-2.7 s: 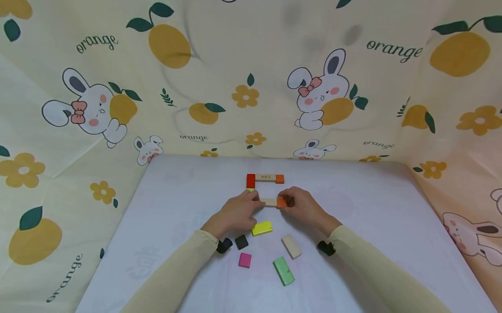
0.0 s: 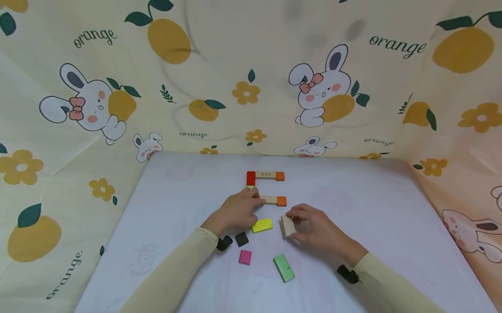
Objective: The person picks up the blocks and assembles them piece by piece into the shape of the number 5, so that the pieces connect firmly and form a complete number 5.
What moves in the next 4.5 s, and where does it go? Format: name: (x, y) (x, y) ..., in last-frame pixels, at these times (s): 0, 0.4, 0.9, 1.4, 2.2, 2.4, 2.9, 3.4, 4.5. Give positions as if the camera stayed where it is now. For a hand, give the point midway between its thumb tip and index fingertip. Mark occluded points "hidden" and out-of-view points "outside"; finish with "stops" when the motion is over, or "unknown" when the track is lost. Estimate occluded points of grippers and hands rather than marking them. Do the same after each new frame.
plain wooden rectangular block: (288, 226) (285, 218) (284, 217) stops
left hand: (265, 209) (265, 209) (265, 209) (265, 209) (265, 210) (265, 210) (266, 208) (267, 205) (267, 225)
right hand: (292, 227) (288, 220) (287, 218) (287, 218) (289, 203) stops

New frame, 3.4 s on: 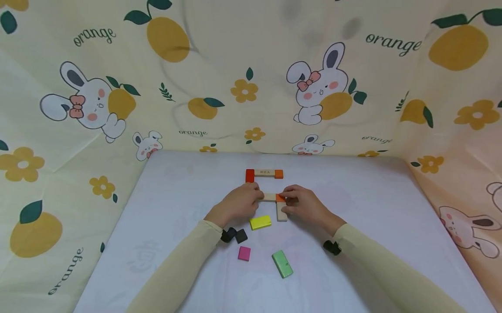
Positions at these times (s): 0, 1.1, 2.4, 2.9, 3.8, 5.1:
yellow rectangular block: (260, 223) (262, 222) (276, 228) stops
green rectangular block: (282, 263) (282, 263) (282, 263) (282, 263) (283, 264) (261, 236)
left hand: (266, 202) (266, 222) (281, 230) (282, 229) (286, 254) (264, 237)

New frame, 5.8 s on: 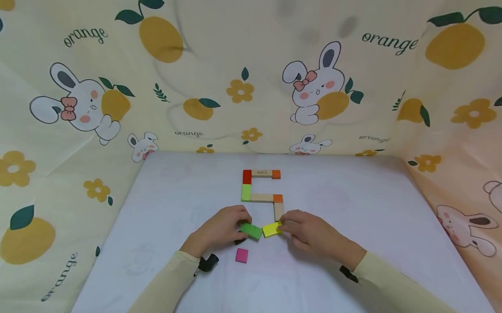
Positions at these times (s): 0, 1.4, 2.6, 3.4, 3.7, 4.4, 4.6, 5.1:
black square block: (238, 241) (238, 241) (238, 241) (236, 238) (235, 238) (234, 235) (231, 233) (236, 216)
left hand: (255, 231) (254, 230) (255, 229) (242, 232) (241, 238) (241, 236) (239, 233) (242, 217)
right hand: (289, 230) (285, 235) (284, 237) (279, 237) (270, 240) stops

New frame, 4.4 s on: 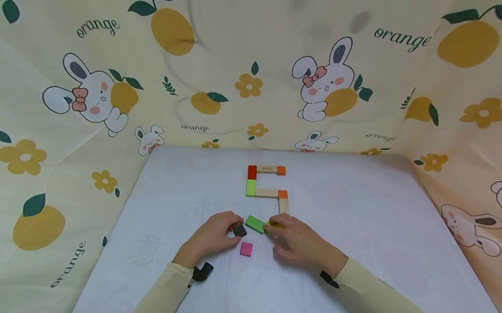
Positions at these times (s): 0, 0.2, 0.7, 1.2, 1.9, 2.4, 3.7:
black square block: (239, 230) (237, 227) (241, 211) stops
pink square block: (246, 249) (246, 249) (246, 249) (246, 249) (246, 249) (246, 249) (238, 201)
left hand: (246, 231) (244, 228) (248, 212) (250, 214) (247, 212) (254, 251) (245, 203)

